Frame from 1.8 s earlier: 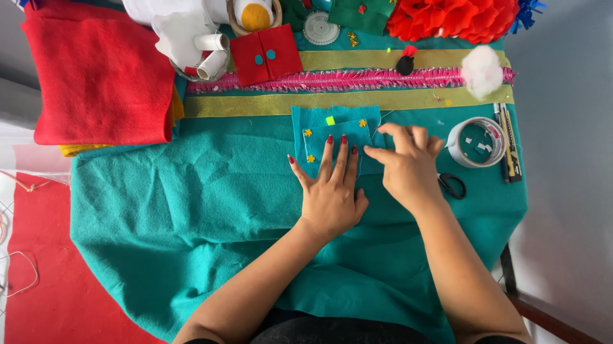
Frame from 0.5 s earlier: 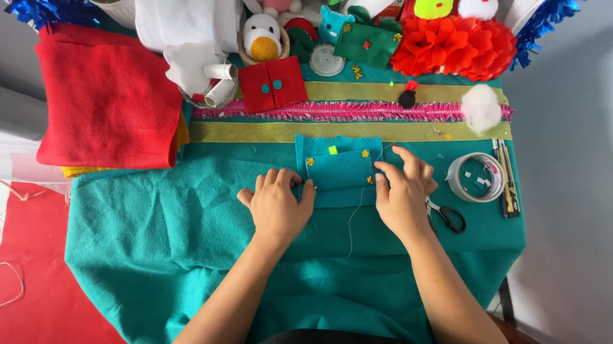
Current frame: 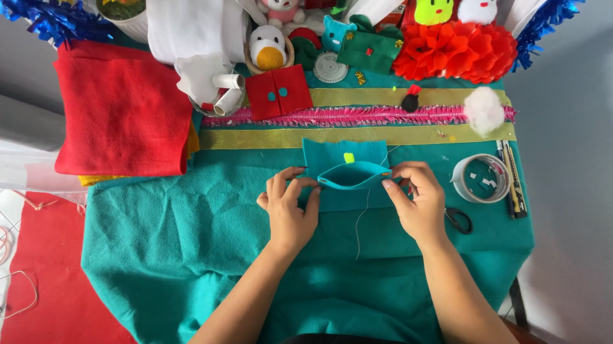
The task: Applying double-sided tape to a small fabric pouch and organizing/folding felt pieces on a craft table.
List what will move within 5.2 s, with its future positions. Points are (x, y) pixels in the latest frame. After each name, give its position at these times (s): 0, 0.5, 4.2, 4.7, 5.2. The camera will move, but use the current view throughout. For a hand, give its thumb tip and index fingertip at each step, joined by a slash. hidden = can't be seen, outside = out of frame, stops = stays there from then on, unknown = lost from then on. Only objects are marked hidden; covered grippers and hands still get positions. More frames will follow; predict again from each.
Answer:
teal felt pouch with yellow flowers: (353, 176) (381, 104) (280, 113) stops
left hand: (314, 188)/(314, 186) (312, 188)/(308, 175) unknown
right hand: (382, 179)/(389, 181) (410, 115)/(413, 116) (444, 200)/(444, 197) (460, 204)/(456, 201) (453, 202)/(450, 206)

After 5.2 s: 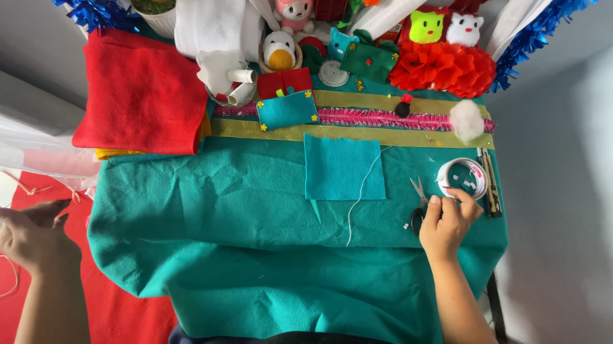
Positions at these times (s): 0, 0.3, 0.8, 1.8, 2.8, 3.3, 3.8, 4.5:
folded red felt sheet: (142, 95) (142, 95) (142, 93) (65, 105) (421, 226) (440, 226) (552, 243) (328, 214)
folded yellow felt sheet: (120, 153) (120, 153) (116, 150) (9, 175) (350, 214) (354, 213) (339, 205) (339, 205)
left hand: (2, 211)/(53, 205) (63, 139)/(70, 146) (95, 122)/(92, 155) (20, 155)/(16, 155) (357, 305)/(368, 252) (360, 292)/(395, 268) (258, 207)/(230, 171) (261, 214)/(294, 198)
right hand: (438, 198)/(435, 203) (432, 198)/(432, 200) (430, 197)/(431, 199) (440, 199)/(438, 198) (375, 300)/(383, 325) (424, 265)/(389, 240) (529, 286)/(552, 266) (472, 239)/(427, 201)

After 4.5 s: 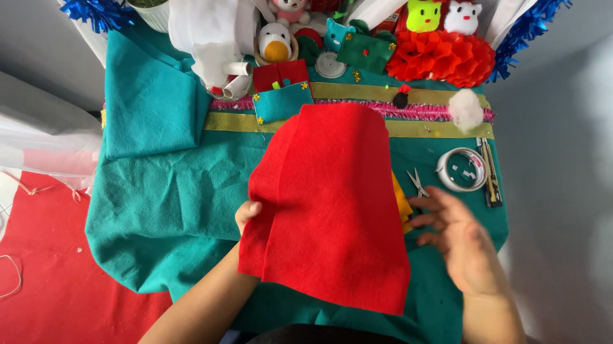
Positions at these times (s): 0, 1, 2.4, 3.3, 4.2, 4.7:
small teal felt scrap: (321, 133) (321, 133) (321, 133) (324, 145) (148, 77) (158, 82)
folded red felt sheet: (328, 205) (336, 256) (130, 101) stops
folded yellow felt sheet: (401, 203) (401, 203) (347, 196) (401, 183) (403, 179) (432, 163)
left hand: (260, 206)/(293, 190) (313, 256)/(338, 223) (269, 126)/(262, 120) (313, 179)/(330, 149) (165, 122)/(162, 105) (294, 187)/(290, 139)
right hand: (472, 226)/(427, 191) (486, 264)/(492, 274) (398, 196)/(403, 177) (444, 185)/(447, 180) (449, 184)/(455, 171) (496, 183)/(502, 165)

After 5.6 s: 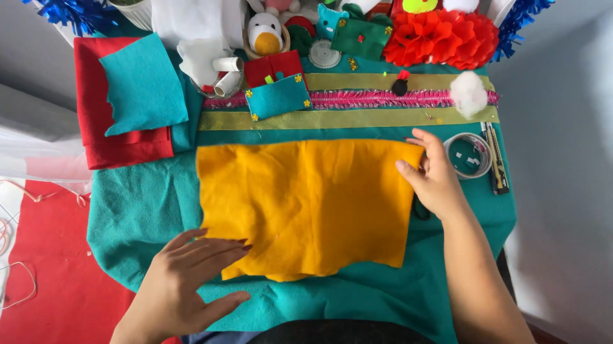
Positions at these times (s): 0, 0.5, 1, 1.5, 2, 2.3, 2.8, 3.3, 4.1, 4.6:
needle with white thread: hidden hidden (372, 139) (372, 139) (360, 154) (362, 153) (363, 151) (413, 112) (463, 51) (423, 94)
left hand: (250, 296)/(247, 254) (350, 229)/(346, 207) (363, 163)/(355, 144) (361, 173)/(363, 171) (369, 196)/(376, 194) (369, 197)/(385, 198) (372, 197)/(387, 195) (364, 168)/(370, 154) (366, 169)/(369, 154) (365, 174)/(368, 158)
right hand: (400, 163)/(412, 133) (409, 214)/(410, 204) (480, 167)/(479, 167) (464, 155)/(472, 159) (371, 143)/(370, 141) (364, 146)/(373, 145) (371, 147)/(377, 143) (452, 93)/(455, 84) (526, 7)/outside (425, 100)/(421, 94)

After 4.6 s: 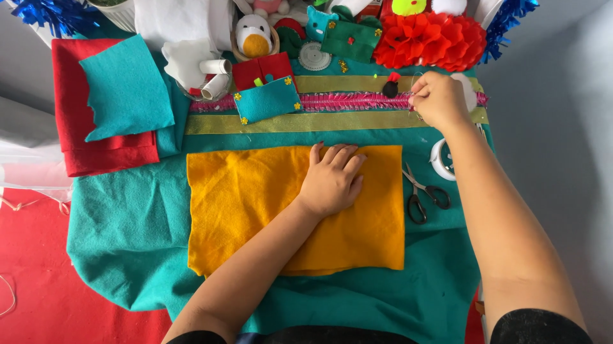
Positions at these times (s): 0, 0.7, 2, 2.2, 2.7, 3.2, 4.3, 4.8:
left hand: (360, 177)/(362, 160) (362, 178)/(362, 160) (361, 177)/(371, 139) (358, 172)/(360, 138) (345, 194)/(348, 160) (323, 219)/(312, 170) stops
right hand: (418, 102)/(413, 96) (410, 112)/(407, 100) (427, 84)/(416, 109) (383, 140)/(378, 152) (356, 174)/(352, 171) (343, 193)/(344, 162) stops

